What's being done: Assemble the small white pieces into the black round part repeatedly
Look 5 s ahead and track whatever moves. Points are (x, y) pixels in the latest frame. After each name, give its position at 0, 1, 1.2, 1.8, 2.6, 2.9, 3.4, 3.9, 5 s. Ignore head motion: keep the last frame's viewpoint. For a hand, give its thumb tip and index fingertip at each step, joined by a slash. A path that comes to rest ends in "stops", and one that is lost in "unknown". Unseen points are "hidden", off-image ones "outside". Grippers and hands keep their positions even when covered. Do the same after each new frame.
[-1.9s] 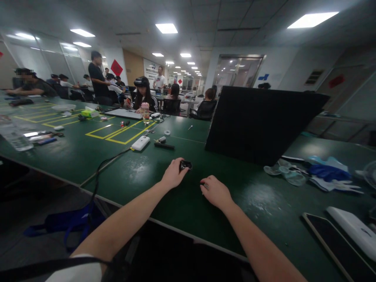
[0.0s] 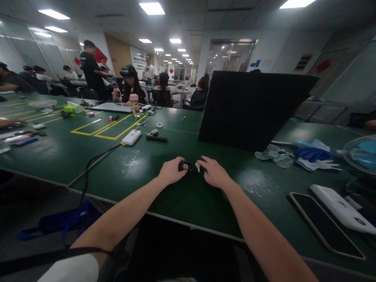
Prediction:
black round part: (186, 166) (186, 170) (186, 169) (186, 169) (144, 152) (148, 146) (159, 147) (212, 171) (184, 168)
small white key-shaped piece: (197, 167) (193, 171) (193, 170) (194, 169) (151, 156) (157, 154) (165, 158) hidden hidden
small white round disc: (185, 166) (189, 171) (188, 170) (188, 169) (148, 157) (149, 160) hidden hidden (191, 170)
left hand: (186, 170)/(186, 161) (188, 175)/(189, 166) (189, 176)/(189, 166) (189, 175)/(188, 166) (143, 155)/(146, 147) (150, 146)/(145, 141) (164, 148)/(160, 142) (215, 174)/(212, 165) (187, 174)/(190, 165)
right hand: (206, 172)/(198, 161) (196, 168)/(194, 170) (194, 169)/(193, 171) (238, 154)/(217, 158) (234, 152)/(216, 160) (233, 152)/(215, 160) (234, 153)/(216, 159) (248, 153)/(227, 157) (192, 169)/(188, 166)

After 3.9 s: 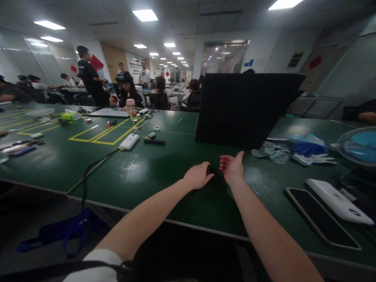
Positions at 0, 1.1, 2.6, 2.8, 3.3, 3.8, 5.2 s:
black round part: (210, 170) (182, 168) (181, 168) (183, 168) stops
left hand: (213, 173)/(209, 164) (185, 175)/(187, 165) (182, 171)/(182, 162) (184, 173)/(184, 163) (187, 175)/(186, 166) stops
right hand: (243, 151)/(223, 156) (189, 169)/(186, 167) (200, 178)/(198, 178) (200, 173)/(201, 174) (195, 165)/(194, 166) (197, 163)/(195, 164) (191, 167)/(196, 174)

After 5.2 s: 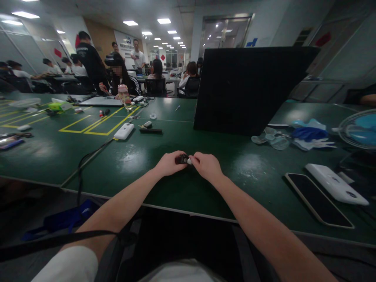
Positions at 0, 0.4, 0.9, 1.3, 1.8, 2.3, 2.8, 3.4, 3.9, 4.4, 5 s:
black round part: (182, 159) (181, 159) (146, 150) (122, 140) (155, 138) (217, 163) (171, 141) (183, 156) stops
small white key-shaped piece: (190, 161) (191, 161) (153, 150) (145, 148) hidden hidden hidden hidden (194, 158) (196, 153) (191, 157)
small white round disc: (185, 160) (184, 160) (159, 158) (140, 156) (158, 161) (176, 166) (195, 170) (188, 162) (183, 156) stops
left hand: (185, 165)/(186, 156) (186, 165)/(186, 155) (147, 155)/(150, 145) (126, 143)/(122, 134) (158, 140)/(153, 134) (219, 169)/(218, 157) (174, 143)/(170, 136) (186, 161)/(186, 151) (183, 159)/(182, 151) (183, 161)/(184, 151) (186, 163)/(185, 154)
right hand: (190, 156)/(194, 163) (205, 144)/(207, 162) (207, 144)/(209, 161) (205, 145)/(208, 162) (206, 145)/(208, 161) (230, 136)/(221, 152) (193, 173)/(195, 166) (191, 158)/(191, 156) (199, 158)/(190, 152) (195, 154)/(195, 151) (190, 158)/(190, 159)

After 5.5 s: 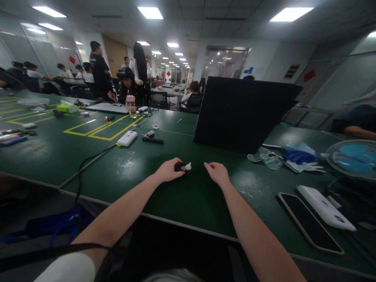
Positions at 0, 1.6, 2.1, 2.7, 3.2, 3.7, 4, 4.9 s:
black round part: (180, 167) (139, 147) (196, 164) (184, 156) (178, 164) (181, 170) stops
small white key-shaped piece: (188, 167) (154, 155) (169, 163) (199, 177) (205, 195) (205, 195) (205, 195) (193, 171)
small white round disc: (183, 168) (140, 164) (140, 164) (140, 164) (191, 187) (188, 170) (184, 171) (184, 170)
left hand: (183, 173)/(182, 164) (141, 148)/(137, 144) (198, 168)/(195, 160) (185, 160)/(183, 152) (179, 169)/(179, 159) (184, 176)/(186, 166) stops

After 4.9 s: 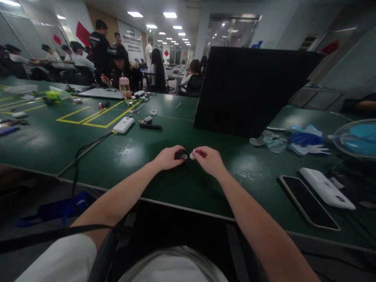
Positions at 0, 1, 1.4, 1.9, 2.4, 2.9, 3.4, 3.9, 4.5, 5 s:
black round part: (181, 154) (180, 154) (143, 140) (127, 138) (153, 139) (178, 139) (207, 156) (179, 151) (180, 154) (181, 153)
small white key-shaped piece: (192, 155) (191, 156) (150, 142) (152, 139) (152, 139) hidden hidden hidden (200, 154) (193, 154)
small white round disc: (184, 156) (184, 156) (163, 153) (142, 150) (142, 150) hidden hidden hidden (185, 155) (183, 154)
left hand: (183, 161)/(185, 150) (184, 161)/(184, 151) (145, 145)/(148, 136) (129, 140)/(125, 131) unknown
right hand: (194, 152)/(193, 152) (201, 159)/(205, 159) (201, 158)/(204, 159) (202, 158)/(205, 158) (201, 157)/(204, 158) (204, 156)/(207, 158) (220, 138)/(217, 146) (193, 164)/(191, 161) (199, 153)/(199, 150) (195, 155)/(190, 151)

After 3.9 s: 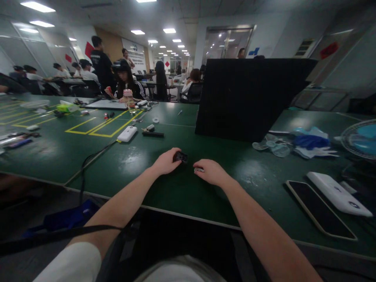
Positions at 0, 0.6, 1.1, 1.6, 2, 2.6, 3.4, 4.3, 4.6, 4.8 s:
black round part: (180, 157) (182, 160) (183, 159) (184, 161) (181, 160) (182, 161) (182, 163) (126, 144) (154, 146) (171, 147)
small white key-shaped piece: hidden (200, 161) (194, 160) (202, 167) (204, 168) (192, 161) (191, 163) (149, 149) hidden hidden
small white round disc: hidden (187, 161) (185, 160) (185, 162) (183, 160) (185, 164) (185, 163) (148, 158) (148, 158) hidden
left hand: (179, 161)/(181, 150) (184, 166)/(185, 156) (183, 164)/(183, 155) (184, 166)/(184, 158) (183, 164)/(183, 156) (185, 167)/(186, 159) (186, 168)/(186, 159) (131, 145)/(126, 139) unknown
right hand: (195, 171)/(192, 167) (201, 160)/(200, 157) (197, 162)/(191, 157) (200, 162)/(200, 160) (205, 171)/(201, 167) (195, 159)/(193, 160) (203, 159)/(207, 169) (202, 159)/(207, 169) (202, 158)/(207, 169) (204, 155)/(208, 167)

